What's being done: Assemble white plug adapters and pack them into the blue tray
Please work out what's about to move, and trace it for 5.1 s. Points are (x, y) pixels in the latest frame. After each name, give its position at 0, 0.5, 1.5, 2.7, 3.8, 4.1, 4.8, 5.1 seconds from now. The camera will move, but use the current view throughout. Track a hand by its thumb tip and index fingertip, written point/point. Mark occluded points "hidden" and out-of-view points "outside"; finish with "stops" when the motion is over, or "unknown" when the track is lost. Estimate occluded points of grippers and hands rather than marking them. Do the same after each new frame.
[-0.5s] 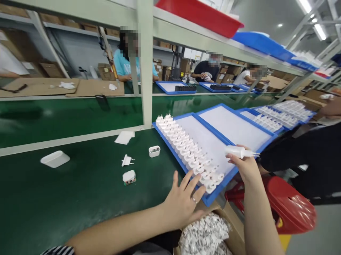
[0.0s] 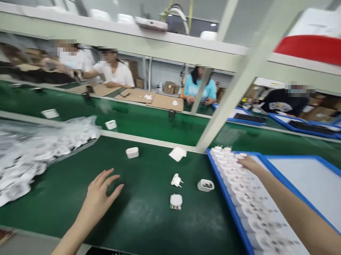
bunch of assembled white adapters: (240, 157) (227, 152) stops
white adapter shell: (132, 152) (137, 154) (151, 186) (147, 188) (166, 144) (145, 174) (135, 191) (133, 194)
circuit board with white pad: (176, 202) (176, 202) (173, 203) (164, 196) (180, 179) (165, 186) (142, 195) (137, 197)
white shell with circuit inside: (111, 125) (111, 125) (111, 125) (111, 125) (165, 136) (146, 160) (143, 163) (143, 163)
left hand: (122, 183)/(122, 177) (139, 160)/(139, 153) (147, 198)/(158, 174) (147, 197)/(154, 180) (167, 152)/(168, 142) (145, 186)/(149, 169) (134, 202)/(143, 183) (133, 204)/(142, 186)

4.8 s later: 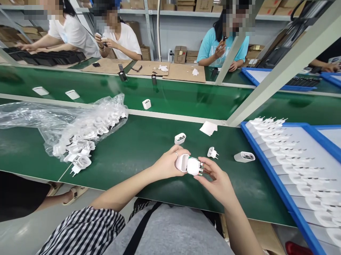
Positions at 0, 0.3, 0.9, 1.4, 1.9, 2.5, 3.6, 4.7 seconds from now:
white adapter shell: (182, 163) (181, 165) (181, 166) (182, 168) (183, 166) (177, 157) (183, 165) (188, 164)
circuit board with white pad: (194, 166) (192, 168) (192, 171) (191, 171) (186, 167) hidden (183, 165) hidden
left hand: (185, 172)/(190, 156) (184, 174)/(190, 158) (186, 175)/(189, 158) (186, 175)/(190, 159) (192, 176)/(190, 160) (176, 144)/(184, 152) (188, 174)/(185, 147) (181, 154)/(188, 157)
right hand: (196, 176)/(197, 158) (195, 177)/(192, 160) (198, 179)/(192, 164) (195, 176)/(190, 164) (187, 180)/(186, 163) (199, 161)/(196, 154) (180, 174)/(180, 151) (186, 171)/(180, 157)

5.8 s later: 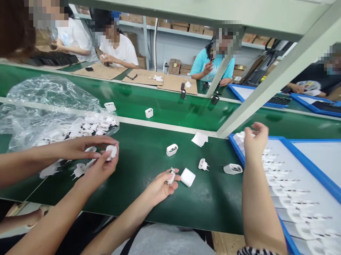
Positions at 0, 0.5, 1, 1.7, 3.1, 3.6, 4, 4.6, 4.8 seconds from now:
white adapter shell: (188, 177) (188, 177) (188, 177) hidden (184, 176) (180, 178) (177, 173) (176, 181) (177, 181)
circuit board with white pad: (171, 176) (171, 167) (167, 172) (180, 180) (202, 175) (202, 178) (201, 176) (192, 182) (191, 178)
white shell with circuit inside: hidden hidden (240, 138) (189, 153) stops
left hand: (175, 174)/(179, 171) (167, 163)/(173, 162) (171, 170)/(170, 168) (182, 175)/(182, 172) (183, 186)/(185, 166) (185, 191)/(182, 169) (184, 182)/(184, 167) (181, 187)/(182, 170) (178, 186)/(182, 170)

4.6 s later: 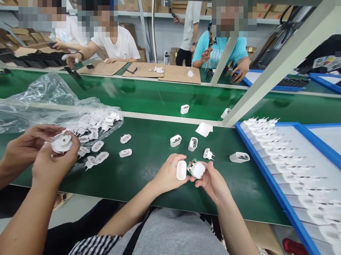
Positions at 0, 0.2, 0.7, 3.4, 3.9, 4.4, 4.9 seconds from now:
white adapter shell: (181, 170) (181, 169) (183, 171) hidden (161, 137) (167, 157) (177, 169)
white shell with circuit inside: (225, 113) hidden hidden (255, 114) (268, 114) (297, 116) (217, 146)
white shell with circuit inside: (184, 109) (184, 109) (184, 109) hidden hidden (288, 115) (211, 138)
right hand: (206, 161)/(194, 163) (200, 171)/(195, 158) (200, 177)/(201, 157) (252, 110)/(253, 111) unknown

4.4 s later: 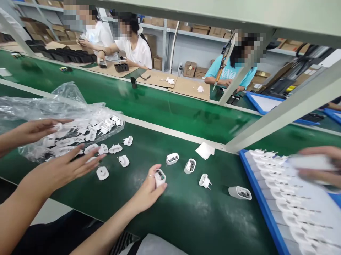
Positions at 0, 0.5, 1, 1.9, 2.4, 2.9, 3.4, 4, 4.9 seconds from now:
white adapter shell: (159, 178) (166, 195) (164, 195) (159, 197) (161, 199) (162, 198) (167, 198) (164, 200) (167, 199)
white two-pin plug cap: (205, 181) (205, 181) (197, 191) (166, 192) (166, 192) (166, 191) (170, 192) (167, 192) (170, 194)
white shell with circuit inside: (314, 164) (217, 173) stops
white shell with circuit inside: (304, 161) (212, 162) stops
left hand: (164, 183)/(161, 166) (161, 207)/(173, 180) (162, 200)/(167, 187) (162, 201)/(165, 186) (163, 202)/(167, 189) (159, 199)/(162, 194) (159, 199)/(159, 201) (160, 201)/(157, 199) (161, 194)/(162, 196)
right hand: (270, 170)/(266, 161) (209, 164)/(214, 157) (192, 193)/(193, 184) (169, 198)/(166, 195) (165, 199)/(163, 192) (166, 200)/(164, 192) (168, 201)/(167, 197) (169, 198)/(166, 196) (170, 198)/(167, 200)

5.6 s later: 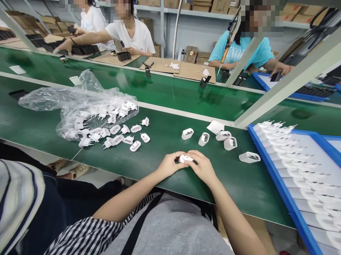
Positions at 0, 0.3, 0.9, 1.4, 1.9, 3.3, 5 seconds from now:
white adapter shell: (183, 161) (187, 159) (255, 167) (260, 164) stops
white two-pin plug cap: (185, 159) (200, 153) (298, 243) (291, 211) (237, 166) stops
white shell with circuit inside: (249, 157) (249, 157) (249, 157) (249, 153) (226, 164) (228, 168) (230, 170)
left hand: (189, 165)/(188, 156) (188, 162)/(188, 154) (256, 173)/(258, 149) (252, 164)/(256, 152) (237, 172)/(238, 163) (234, 171)/(230, 167) unknown
right hand: (186, 160)/(182, 157) (199, 154)/(196, 151) (306, 245)/(292, 231) (293, 209)/(283, 201) (240, 168)/(236, 163) (239, 169)/(235, 164) (238, 171)/(234, 169)

